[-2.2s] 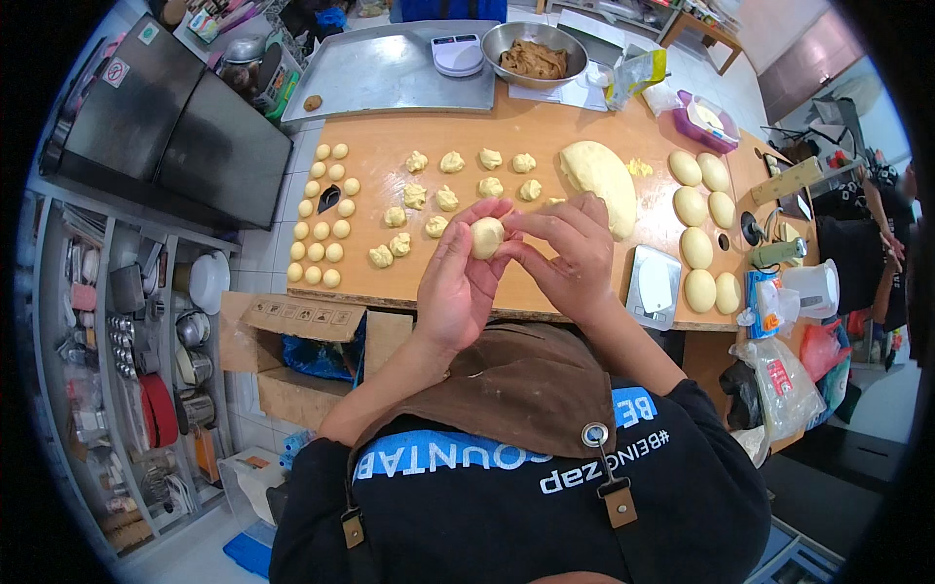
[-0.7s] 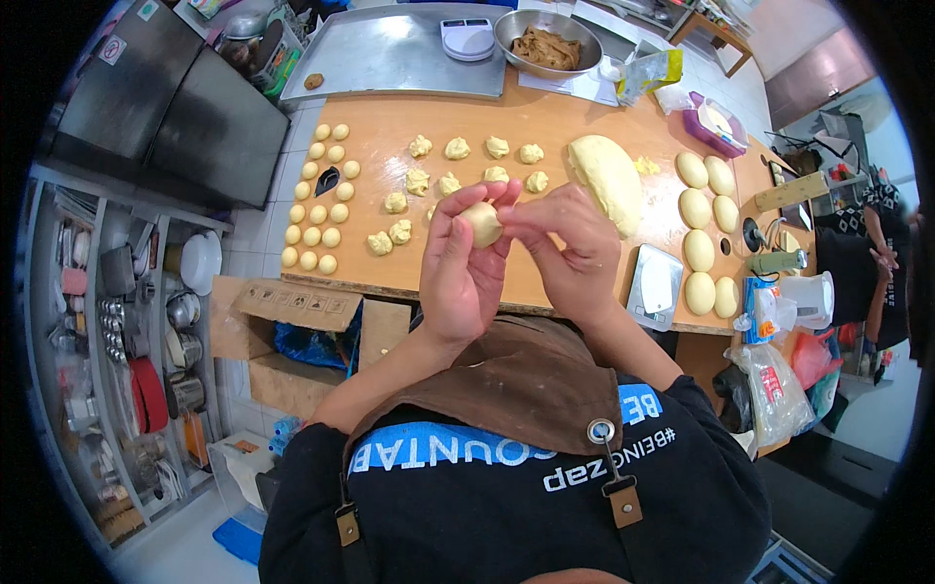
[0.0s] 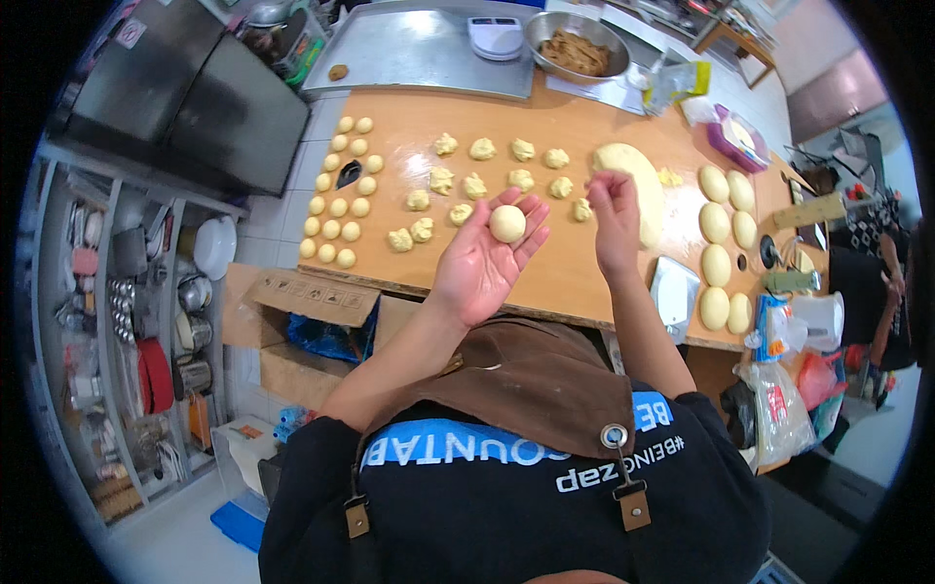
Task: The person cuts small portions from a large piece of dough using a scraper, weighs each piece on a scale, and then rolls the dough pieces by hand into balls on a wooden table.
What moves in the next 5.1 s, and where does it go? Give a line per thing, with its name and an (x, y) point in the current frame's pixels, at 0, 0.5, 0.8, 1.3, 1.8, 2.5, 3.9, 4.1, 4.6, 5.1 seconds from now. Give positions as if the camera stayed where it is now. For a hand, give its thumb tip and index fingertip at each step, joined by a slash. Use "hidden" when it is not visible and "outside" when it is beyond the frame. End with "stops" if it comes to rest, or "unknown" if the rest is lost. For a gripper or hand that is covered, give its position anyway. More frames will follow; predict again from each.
small smooth dough ball: (507, 223) (379, 154) (378, 153) (382, 143) (560, 275) stops
left hand: (481, 206)/(511, 195) (389, 159)/(375, 131) (386, 158)/(377, 131) (394, 149)/(387, 137) (549, 276)/(559, 237) (426, 346)/(415, 313) (420, 338)/(413, 304) (422, 342)/(418, 307) stops
right hand: (584, 193)/(591, 181) (545, 272)/(553, 252) (546, 277)/(553, 257) (547, 273)/(555, 254) (599, 238)/(592, 230) (558, 285)/(557, 277) (547, 283)/(552, 276) (538, 266)/(544, 258) (547, 286)/(556, 278) (539, 273)/(551, 266)

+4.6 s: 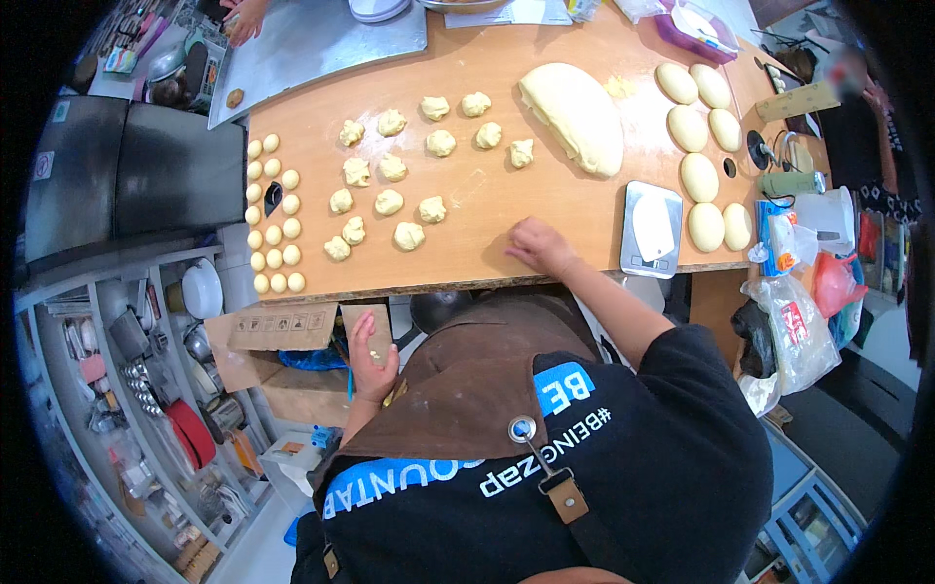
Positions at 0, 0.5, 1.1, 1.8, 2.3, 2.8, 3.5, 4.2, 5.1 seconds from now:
small smooth dough ball: (518, 230) (518, 230) (518, 230) hidden hidden hidden (535, 234) (535, 239) (516, 231)
left hand: (390, 347)/(372, 318) (390, 347)/(369, 317) (391, 351)/(371, 321) (394, 353)/(374, 322) (397, 348)/(378, 315) (399, 351)/(379, 318) (400, 350)/(381, 316) (401, 345)/(382, 308) (409, 337)/(390, 298)
right hand: (506, 246)/(514, 235) (493, 235)/(504, 224) (548, 199)/(551, 190) (513, 230)/(516, 224) (501, 238)/(507, 230) (515, 243)/(521, 230) (521, 248)/(528, 232) (525, 254)/(528, 231) (503, 245)/(506, 218)

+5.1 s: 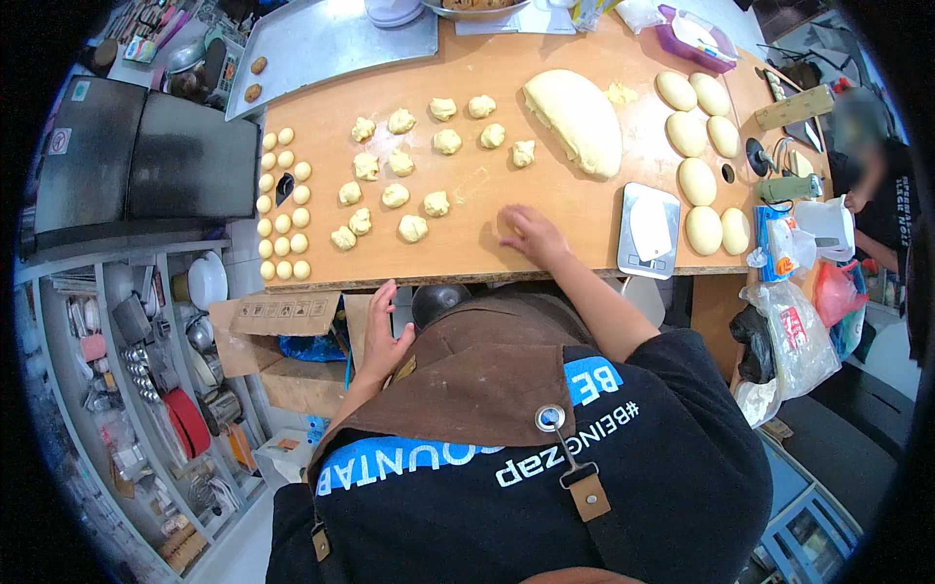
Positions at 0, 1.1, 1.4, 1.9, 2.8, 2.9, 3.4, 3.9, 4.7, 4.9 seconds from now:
small smooth dough ball: (517, 229) (444, 264) (421, 267) (403, 295) (436, 262) (440, 248) (515, 230) hidden hidden hidden
left hand: (408, 326)/(391, 286) (351, 238)/(480, 203) (353, 219)/(473, 204) (399, 259)/(446, 195) (428, 244)/(450, 181) (443, 234)/(453, 174) (515, 250)/(520, 214) (390, 304)/(352, 273) (382, 344)/(350, 320) (378, 336)/(345, 312)
right hand: (503, 242)/(508, 217) (491, 260)/(476, 248) (477, 263)/(449, 249) (467, 284)/(450, 279) (501, 245)/(483, 241) (500, 243)/(480, 237) (604, 221)/(602, 218) (521, 255)/(517, 250) (513, 220)/(519, 217) (489, 240)/(493, 236)

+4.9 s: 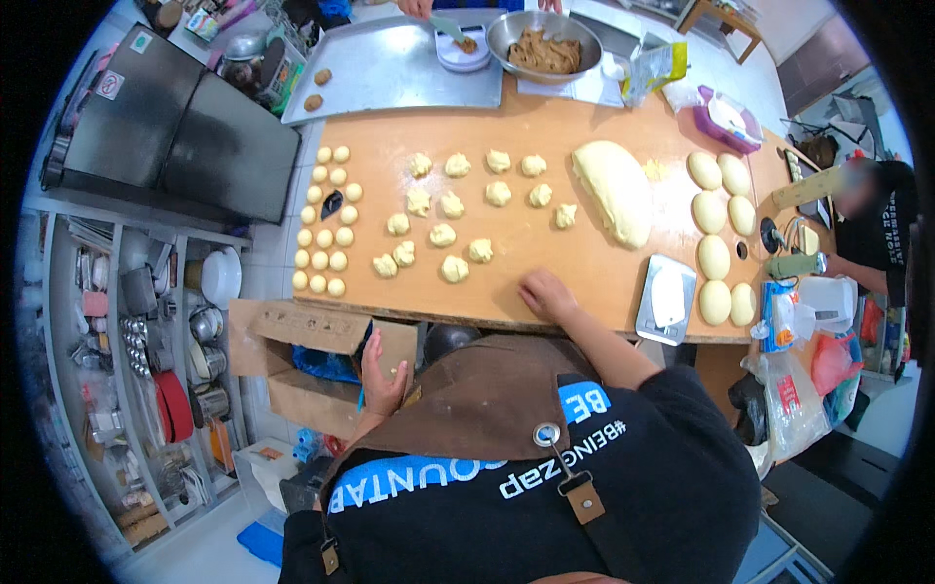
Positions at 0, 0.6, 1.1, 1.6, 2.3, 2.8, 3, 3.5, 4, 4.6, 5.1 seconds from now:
left hand: (402, 364)/(376, 335) (404, 369)/(375, 340) (409, 365)/(382, 336) (410, 364)/(384, 335) (408, 369)/(382, 339) (424, 357)/(398, 323) (434, 352)/(408, 317) (436, 355)/(409, 320) (418, 369)/(386, 339) (442, 350)/(411, 317) (432, 357)/(399, 322)
right hand: (522, 291)/(526, 288) (542, 278)/(550, 273) (529, 273)/(537, 268) (525, 291)/(531, 286) (577, 280)/(597, 246) (650, 193)/(670, 177) (649, 191)/(660, 174) (609, 187)/(617, 164) (625, 158)/(637, 138) (641, 150)/(659, 128) (688, 161)/(716, 148)

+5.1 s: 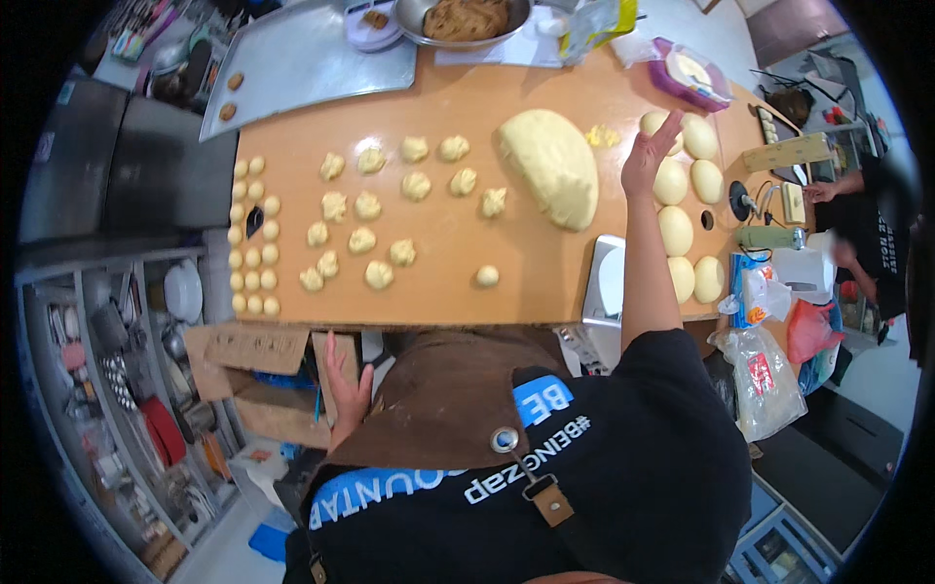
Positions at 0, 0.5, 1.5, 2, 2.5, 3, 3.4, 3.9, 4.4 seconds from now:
left hand: (370, 368)/(331, 338) (358, 385)/(322, 358) (360, 392)/(320, 368) (363, 394)/(324, 367) (364, 383)/(325, 354) (357, 382)/(319, 352) (357, 380)/(318, 351) (359, 379)/(322, 349) (360, 379)/(324, 345)
right hand: (639, 131)/(675, 113) (531, 236)/(557, 199) (493, 277)/(491, 271) (466, 248)/(462, 241) (456, 274)/(453, 263) (465, 287)/(467, 275) (466, 287)/(469, 277) (472, 262)/(478, 253) (448, 276)/(458, 266)

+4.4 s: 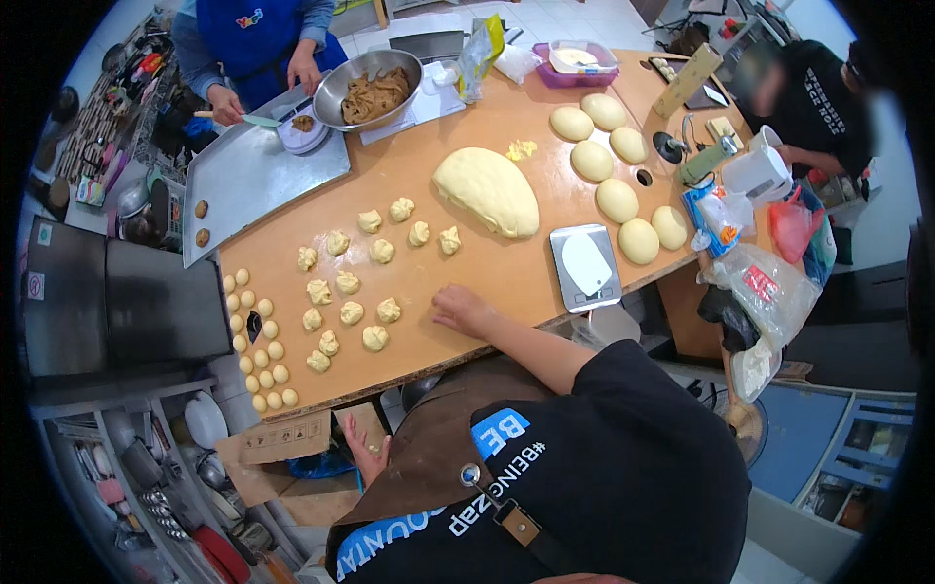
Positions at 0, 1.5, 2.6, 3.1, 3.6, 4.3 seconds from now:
small smooth dough ball: hidden hidden (477, 323) (357, 368) (372, 382) (358, 387)
left hand: (389, 440)/(347, 418) (389, 439)/(349, 415) (378, 359)/(387, 341) (281, 386)/(345, 331) (292, 379)/(368, 330) (314, 383)/(351, 347)
right hand: (436, 320)/(441, 308) (453, 331)/(453, 312) (479, 336)/(474, 309) (403, 367)/(381, 367) (398, 385)/(375, 387) (381, 380)/(363, 388)

